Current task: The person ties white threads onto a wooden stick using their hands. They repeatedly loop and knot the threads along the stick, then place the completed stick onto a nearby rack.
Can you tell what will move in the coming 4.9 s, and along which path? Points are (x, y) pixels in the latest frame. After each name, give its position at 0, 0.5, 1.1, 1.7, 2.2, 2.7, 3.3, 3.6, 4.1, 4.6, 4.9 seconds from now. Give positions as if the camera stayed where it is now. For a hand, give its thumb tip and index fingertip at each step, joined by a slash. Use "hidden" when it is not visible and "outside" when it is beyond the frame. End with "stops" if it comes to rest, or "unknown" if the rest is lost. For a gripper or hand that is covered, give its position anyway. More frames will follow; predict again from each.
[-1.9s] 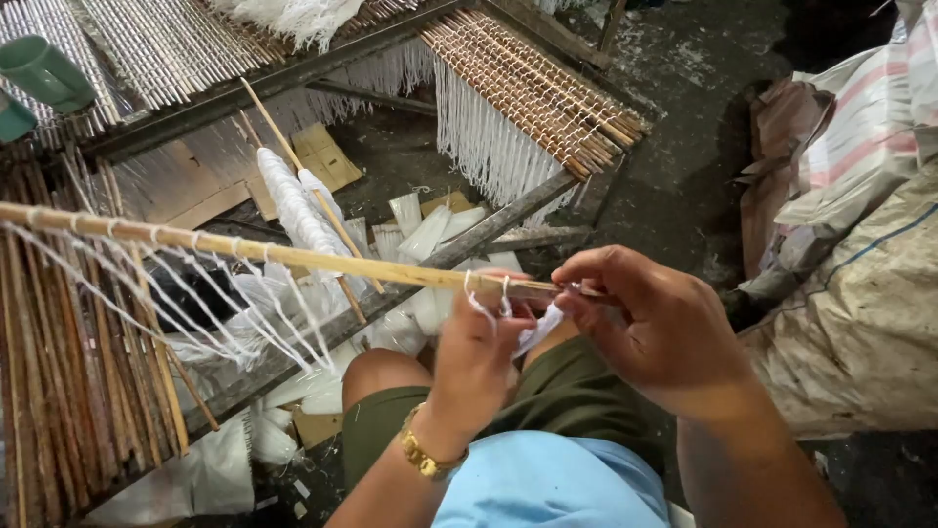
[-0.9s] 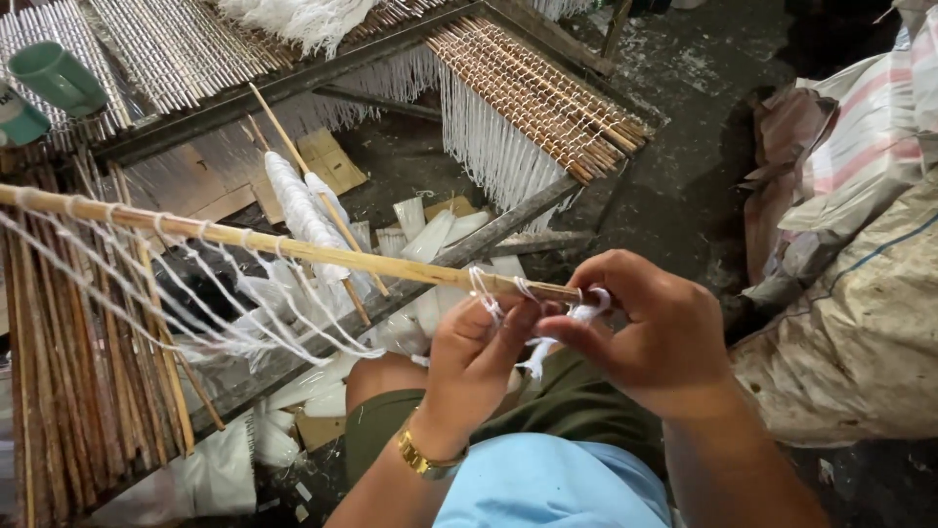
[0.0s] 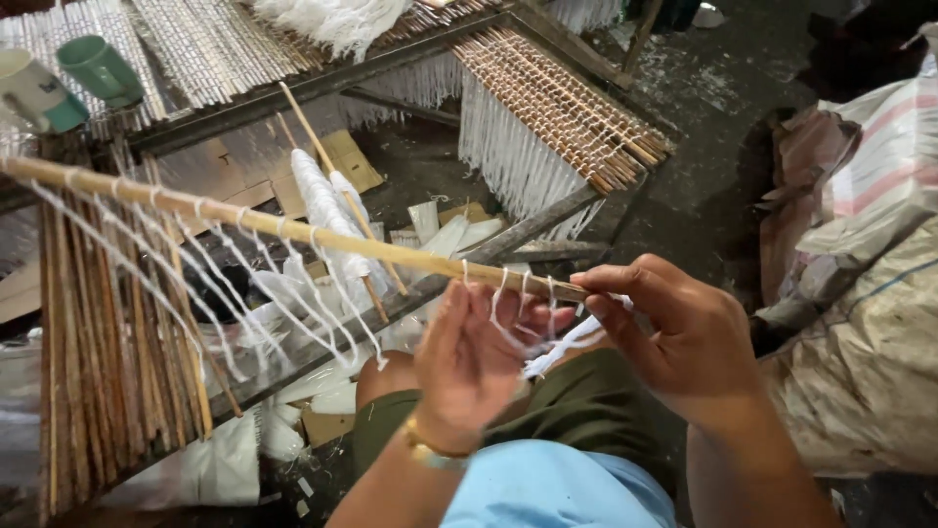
wooden stick with hanging white threads: (300, 232) (329, 231) (434, 159) (378, 237) (372, 235) (371, 215) (399, 223) (402, 188) (403, 223) (335, 260) (350, 264)
left hand: (455, 288)/(499, 298) (359, 262)/(387, 273) (407, 335)/(427, 358) (510, 270)/(514, 244) (570, 295)/(565, 224) (500, 277)/(533, 274) (544, 352)/(571, 323) (469, 362)/(486, 340) (464, 295)/(488, 239) (587, 324)/(605, 292) (604, 349)/(606, 326)
right hand: (596, 300)/(581, 282) (616, 295)/(605, 284) (737, 220)/(733, 196) (666, 276)/(658, 256) (666, 278)/(656, 262) (678, 277)/(671, 266) (664, 265)/(661, 254) (697, 249)/(699, 226) (680, 279)/(676, 263) (645, 328)/(632, 307) (661, 311)/(635, 303)

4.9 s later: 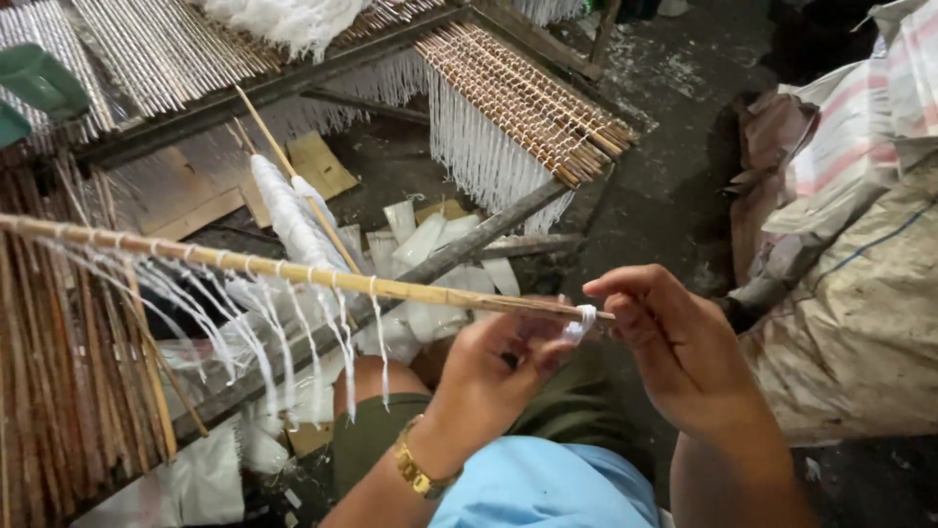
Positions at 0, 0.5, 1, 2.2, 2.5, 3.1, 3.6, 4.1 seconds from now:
wooden stick with hanging white threads: (300, 273) (294, 255) (301, 238) (294, 219) (291, 236) (285, 231) (277, 236) (285, 230)
left hand: (566, 344)/(568, 321) (560, 348)/(542, 329) (552, 334)/(553, 328) (504, 319)/(518, 301) (474, 310)/(489, 298) (474, 310)/(466, 299) (452, 305)/(465, 310) (487, 308)/(482, 296)
right hand: (619, 304)/(595, 296) (583, 312)/(576, 295) (576, 314)/(575, 302) (591, 309)/(573, 286) (586, 307)/(570, 290) (590, 309)/(577, 291) stops

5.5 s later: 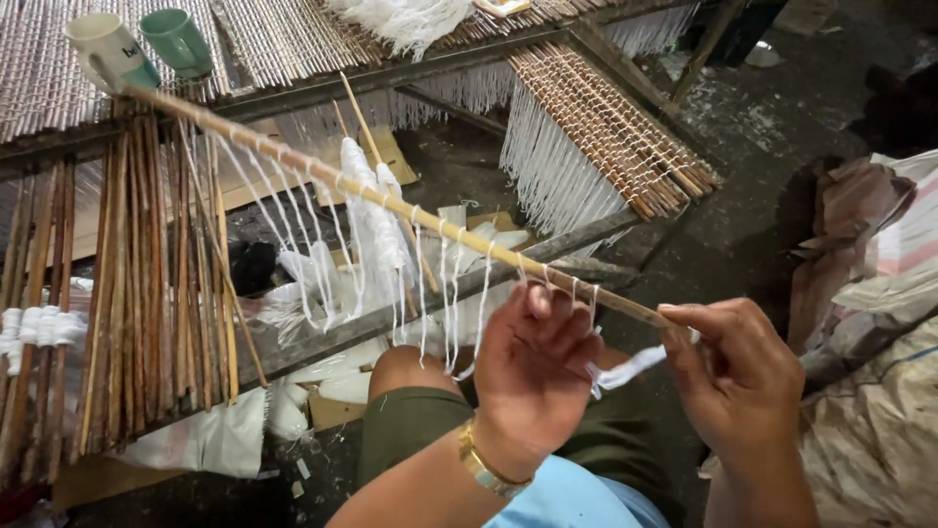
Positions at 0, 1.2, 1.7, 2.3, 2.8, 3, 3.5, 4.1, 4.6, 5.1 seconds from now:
wooden stick with hanging white threads: (403, 208) (480, 191) (444, 183) (427, 197) (429, 204) (432, 195) (431, 194) (434, 189) (420, 167) (541, 78)
left hand: (525, 287)/(538, 319) (495, 245)/(498, 192) (664, 353)/(680, 346) (590, 301)/(612, 305) (623, 329)/(639, 323) (651, 351)/(661, 341) (657, 350)/(647, 359) (601, 314)/(611, 307) (599, 316)/(602, 342) (529, 345)/(536, 360)
right hand: (668, 330)/(667, 312) (761, 306)/(757, 291) (724, 319)/(686, 295) (697, 331)/(680, 301) (695, 327)/(679, 303) (655, 337)/(664, 313) (682, 325)/(671, 308) (709, 336)/(664, 298) (690, 333)/(682, 315) (827, 226)/(816, 210)

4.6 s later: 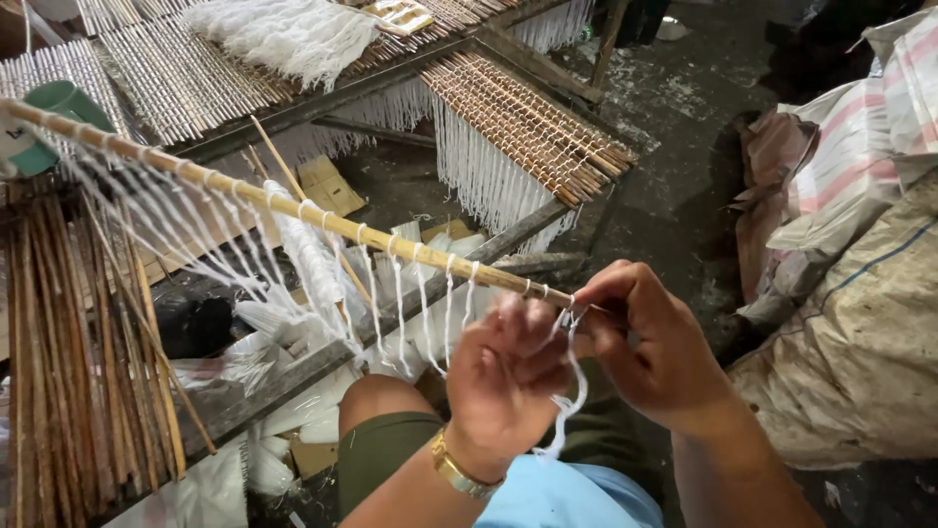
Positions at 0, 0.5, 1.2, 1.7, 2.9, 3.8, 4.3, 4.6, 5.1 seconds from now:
wooden stick with hanging white threads: (300, 210) (403, 103) outside (451, 122) (480, 127) (494, 142) stops
wooden stick with white thread bundle: (312, 213) (312, 213) (312, 213) (312, 213) (312, 213) (312, 213) (312, 213) (312, 213) (346, 188)
left hand: (504, 319)/(508, 343) (481, 351)/(490, 365) (460, 387)/(468, 394) (459, 385)/(464, 391) (456, 389)/(466, 391) (460, 383)/(467, 385) (377, 330)/(385, 330) (385, 318)/(372, 302) (379, 286)/(355, 270)
right hand: (597, 316)/(586, 300) (689, 195)/(677, 182) outside (540, 170)/(533, 158) (547, 191)/(548, 186) (562, 340)/(561, 328) (549, 333)/(554, 328) (549, 331)/(553, 326) (534, 307)/(531, 283)

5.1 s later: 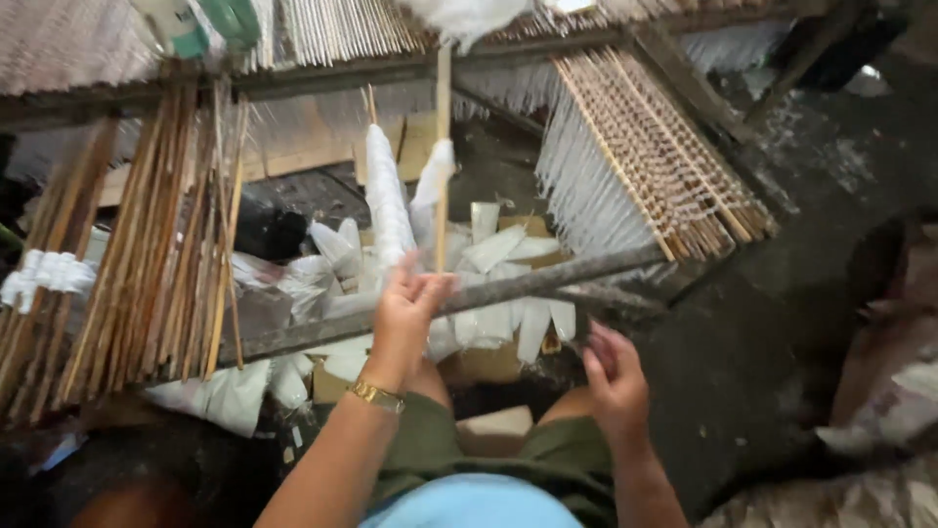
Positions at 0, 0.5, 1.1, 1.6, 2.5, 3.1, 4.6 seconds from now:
wooden stick with white thread bundle: (443, 161) (582, 204) (566, 395) (494, 345) (490, 346) (493, 340) (620, 380)
left hand: (439, 277)/(422, 249) (496, 351)/(522, 321) (450, 349)/(460, 344) (561, 416)/(577, 413) (564, 431)/(587, 420) (577, 436)/(575, 391) (385, 295)/(400, 302)
right hand: (590, 355)/(596, 327) (678, 392)/(666, 347) (621, 448)/(620, 424) (614, 424)/(608, 404) (585, 430)/(601, 414) (625, 418)/(601, 407) (670, 422)/(663, 409)

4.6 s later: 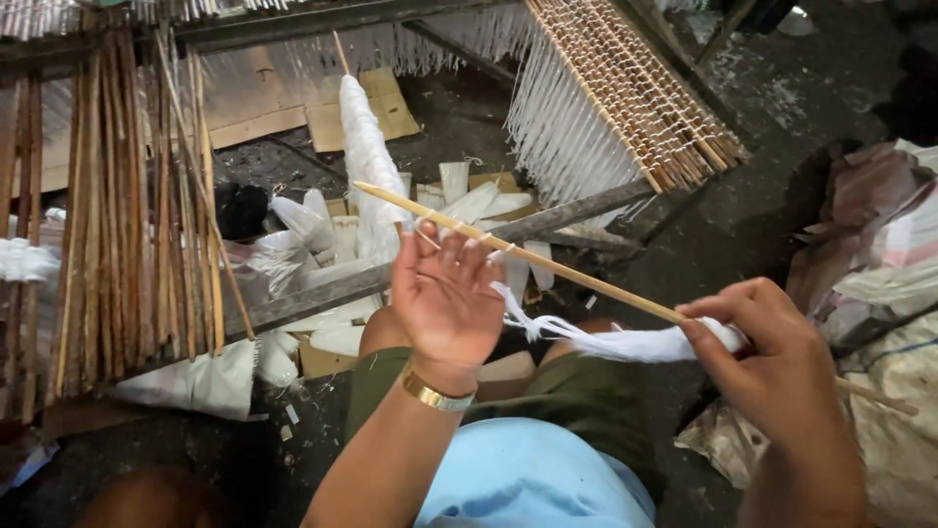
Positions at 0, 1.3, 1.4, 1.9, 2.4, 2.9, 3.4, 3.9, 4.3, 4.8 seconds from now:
wooden stick with white thread bundle: (630, 299) (717, 276) (724, 274) (540, 290) (513, 269) (505, 260) (493, 254) (491, 257) (486, 254) (486, 247)
left hand: (413, 234)/(431, 239) (552, 273)/(566, 203) (550, 272)/(563, 206) (624, 319)/(645, 315) (634, 334)/(655, 326) (581, 325)/(604, 325) (622, 338)/(646, 330) (592, 322)/(603, 313) (624, 340)/(642, 333) (605, 322)/(628, 327)

